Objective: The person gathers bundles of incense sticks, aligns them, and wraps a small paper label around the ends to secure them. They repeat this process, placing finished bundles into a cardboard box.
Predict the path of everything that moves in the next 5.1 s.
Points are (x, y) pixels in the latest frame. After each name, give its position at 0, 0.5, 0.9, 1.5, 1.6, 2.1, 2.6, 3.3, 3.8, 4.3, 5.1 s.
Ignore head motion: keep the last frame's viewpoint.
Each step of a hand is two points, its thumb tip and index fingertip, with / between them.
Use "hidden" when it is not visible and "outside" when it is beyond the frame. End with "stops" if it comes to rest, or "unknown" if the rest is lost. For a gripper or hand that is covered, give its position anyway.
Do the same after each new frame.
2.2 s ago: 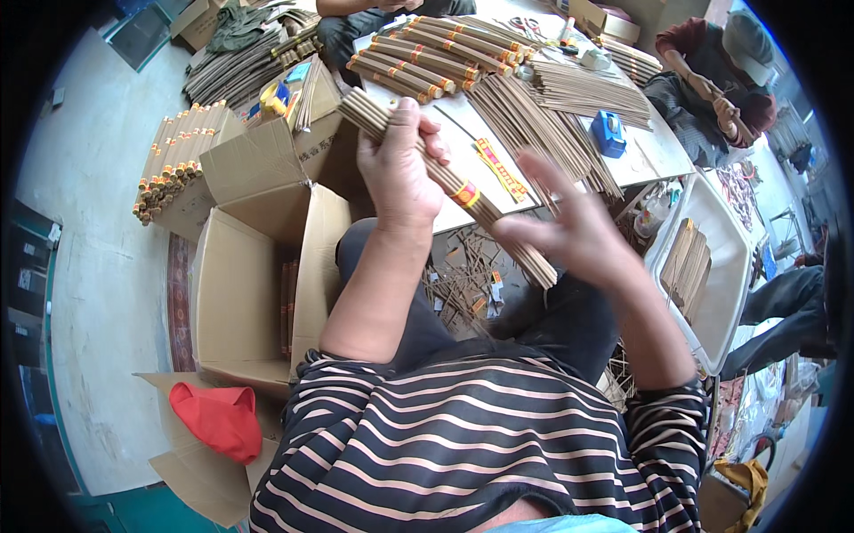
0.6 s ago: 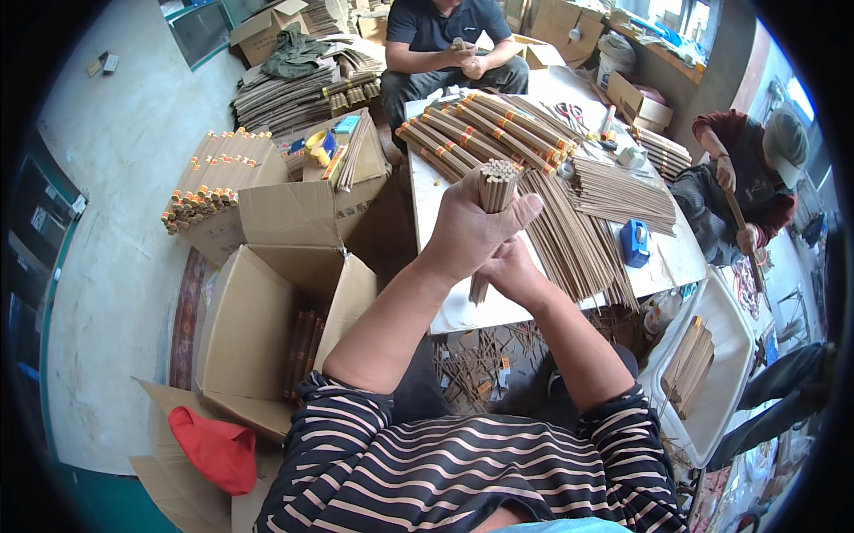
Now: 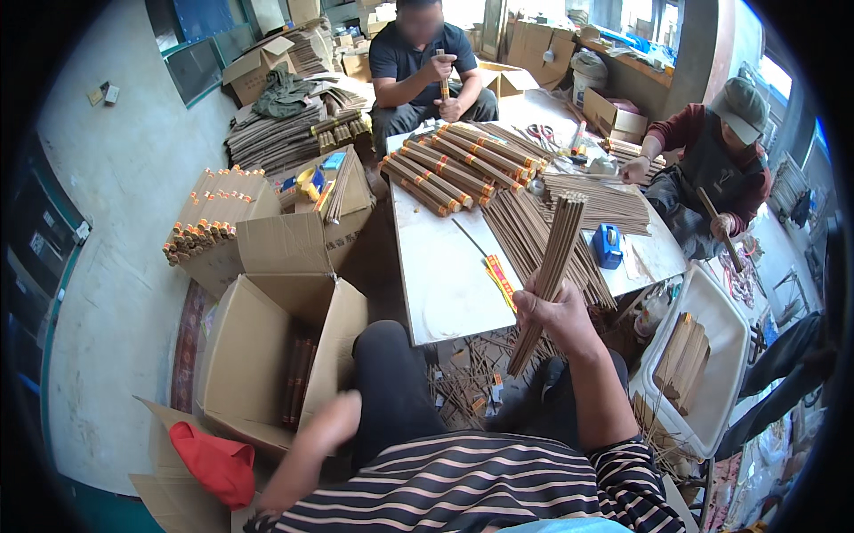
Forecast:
bundle of incense sticks: (547, 282) (526, 300) (500, 321) (467, 357) (476, 343) (481, 328) (464, 256) (422, 320) (415, 302) (423, 300) (435, 305)
red and yellow paper label: (500, 281) (500, 281) (500, 281) (500, 281) (500, 281) (500, 281) (500, 281) (500, 281) (496, 271) (503, 283) (495, 249)
left hand: (352, 408)/(353, 413) (354, 488)/(355, 487) (368, 465)/(370, 466) (478, 310)/(474, 312) (498, 288)/(488, 293) (510, 297)/(491, 301) (501, 240)/(479, 243) (441, 305)/(434, 309) (419, 278)/(417, 293) (431, 279)/(427, 291) (446, 280)/(444, 283)
right hand: (516, 295)/(525, 297) (495, 315)/(505, 324) (473, 338)/(486, 339) (448, 382)/(455, 376) (450, 359)/(457, 352) (453, 343)/(453, 330) (441, 274)/(439, 253) (428, 371)/(423, 348) (498, 282)/(510, 275) (504, 276)/(509, 276) (506, 263)/(510, 261)

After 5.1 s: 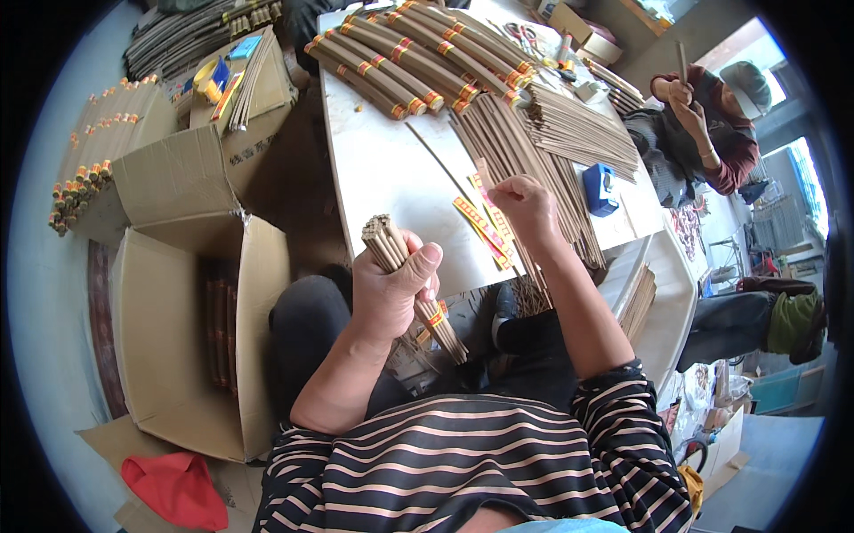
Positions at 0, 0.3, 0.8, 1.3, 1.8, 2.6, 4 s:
bundle of incense sticks: (415, 288) (460, 314) (551, 418) (445, 457) (472, 453) (482, 456) (494, 435)
red and yellow paper label: (487, 183) (522, 289) (635, 449) (556, 456) (559, 453) (568, 449) (567, 439)
left hand: (435, 249)/(425, 247) (500, 279)/(490, 249) (612, 418)/(600, 387) (536, 424)/(516, 389) (541, 426)/(522, 401) (530, 414)/(522, 417) (533, 413)/(522, 404)
right hand: (493, 199)/(497, 196) (510, 285)/(518, 276) (598, 383)/(587, 373) (536, 419)/(539, 408) (535, 411)/(537, 409) (533, 414)/(546, 405) (542, 409)/(540, 408)

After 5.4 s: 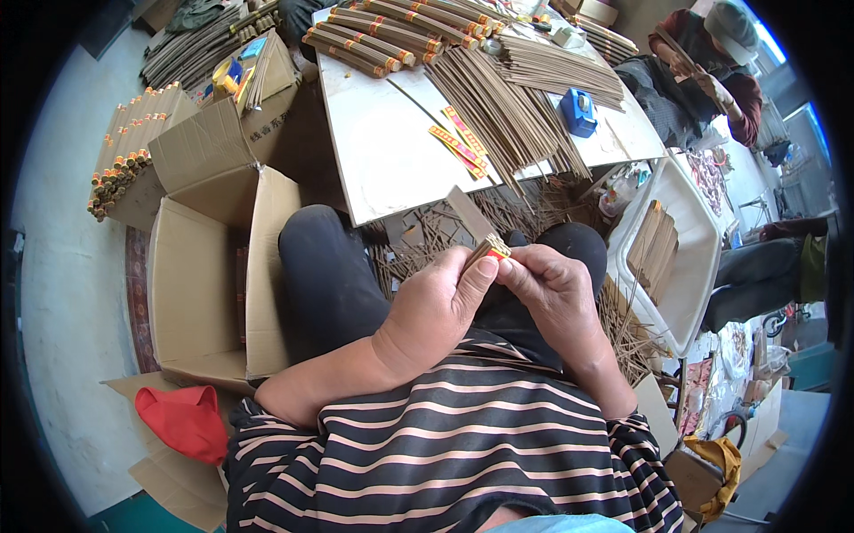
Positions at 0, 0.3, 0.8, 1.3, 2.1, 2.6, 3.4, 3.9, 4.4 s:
bundle of incense sticks: (464, 280) (470, 290) (472, 294) (473, 292) (481, 280) (489, 296) (485, 311) (475, 318) (473, 309)
red and yellow paper label: (490, 248) (500, 260) (501, 269) (504, 265) (512, 257) (522, 280) (516, 294) (522, 309) (516, 299)
left hand: (492, 264)/(482, 267) (502, 274)/(488, 283) (503, 274)/(497, 270) (499, 266)/(493, 262) (508, 271)/(466, 238) (519, 284)/(501, 268) (526, 292)/(516, 265) (491, 277)/(508, 257) (505, 252)/(526, 276)
right hand: (498, 270)/(499, 265) (506, 278)/(501, 271) (509, 284)/(497, 257) (502, 282)/(509, 291) (514, 278)/(510, 276) (521, 299)/(508, 283) (530, 302)/(513, 285) (528, 310)/(514, 293) (522, 301)/(511, 275)

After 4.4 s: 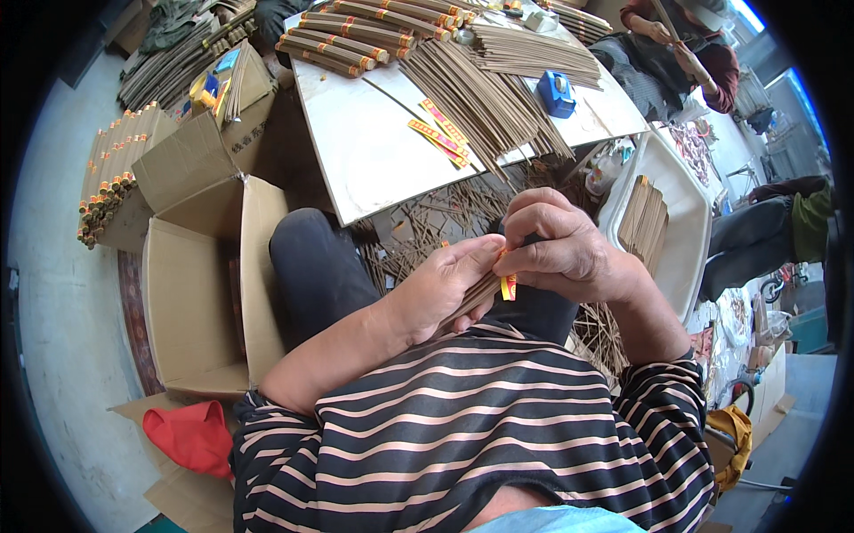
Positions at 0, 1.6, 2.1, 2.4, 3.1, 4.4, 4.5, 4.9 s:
bundle of incense sticks: (467, 296) (460, 284) (454, 276) (455, 284) (450, 291) (454, 277) stops
red and yellow paper label: (508, 281) (500, 255) (484, 243) (482, 249) (477, 251) (500, 234) (500, 234) (500, 226)
left hand: (492, 236)/(517, 258) (487, 237)/(495, 281) (482, 240)/(485, 271) (479, 240)/(484, 271) (466, 228)/(479, 276) (481, 211)/(502, 247) (482, 212)/(501, 247) (494, 221)/(500, 248)
right hand: (514, 283)/(501, 258) (515, 289)/(518, 271) (489, 259)/(495, 268) (490, 262)/(493, 266) (479, 265)/(479, 225) (498, 252)/(505, 226) (497, 251)/(505, 226) (494, 243)/(502, 222)

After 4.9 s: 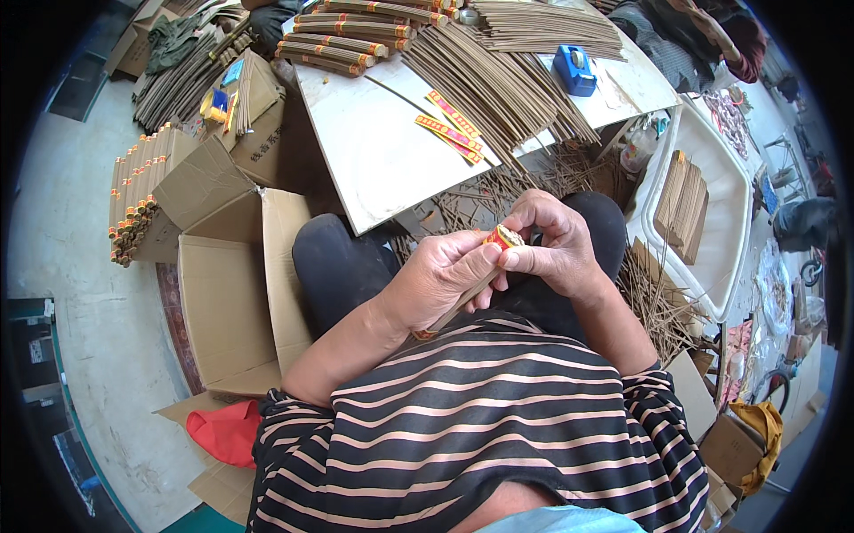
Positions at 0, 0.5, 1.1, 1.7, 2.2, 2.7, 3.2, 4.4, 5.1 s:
bundle of incense sticks: (456, 296) (454, 297) (454, 290) (451, 291) (461, 272) (462, 230) (464, 223) (446, 228) (404, 278)
red and yellow paper label: (503, 241) (501, 250) (491, 237) (486, 243) (491, 234) (484, 204) (486, 194) (470, 188) (439, 197)
left hand: (491, 241)/(506, 264) (490, 234)/(503, 256) (491, 234)/(497, 254) (495, 246)/(496, 246) (494, 227)/(498, 248) (487, 198)/(486, 224) (487, 190)/(489, 215) (471, 179)/(475, 209) (455, 208)/(457, 209)
right hand: (496, 261)/(508, 234) (511, 260)/(494, 222) (497, 255)/(488, 223) (496, 253)/(487, 229) (508, 230)/(515, 232) (578, 77)/(588, 84) (581, 74)/(583, 77) (590, 84)/(589, 88) (453, 221)/(467, 218)

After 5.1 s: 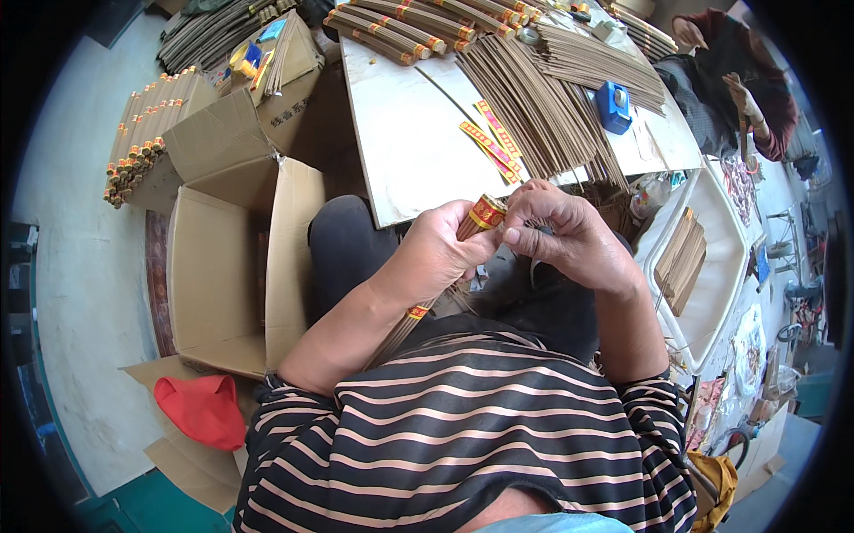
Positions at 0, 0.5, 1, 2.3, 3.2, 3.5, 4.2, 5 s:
bundle of incense sticks: (434, 286) (434, 290) (438, 287) (436, 287) (445, 292) (437, 288) (424, 93) (452, 89)
red and yellow paper label: (486, 213) (487, 212) (490, 212) (485, 215) (484, 237) (479, 206) (369, 11) hidden
left hand: (503, 228)/(498, 228) (504, 233)/(500, 228) (506, 233)/(501, 227) (469, 199)/(491, 235) (462, 202)/(508, 251) (439, 164)/(503, 222) (400, 31)/(403, 32) (394, 176)/(396, 160)
right hand: (506, 243)/(516, 242) (502, 233)/(512, 229) (502, 227)/(518, 221) (491, 233)/(514, 207) (502, 239)/(490, 208) (528, 189)/(516, 176) (505, 215)/(490, 207) (409, 110)/(431, 111)

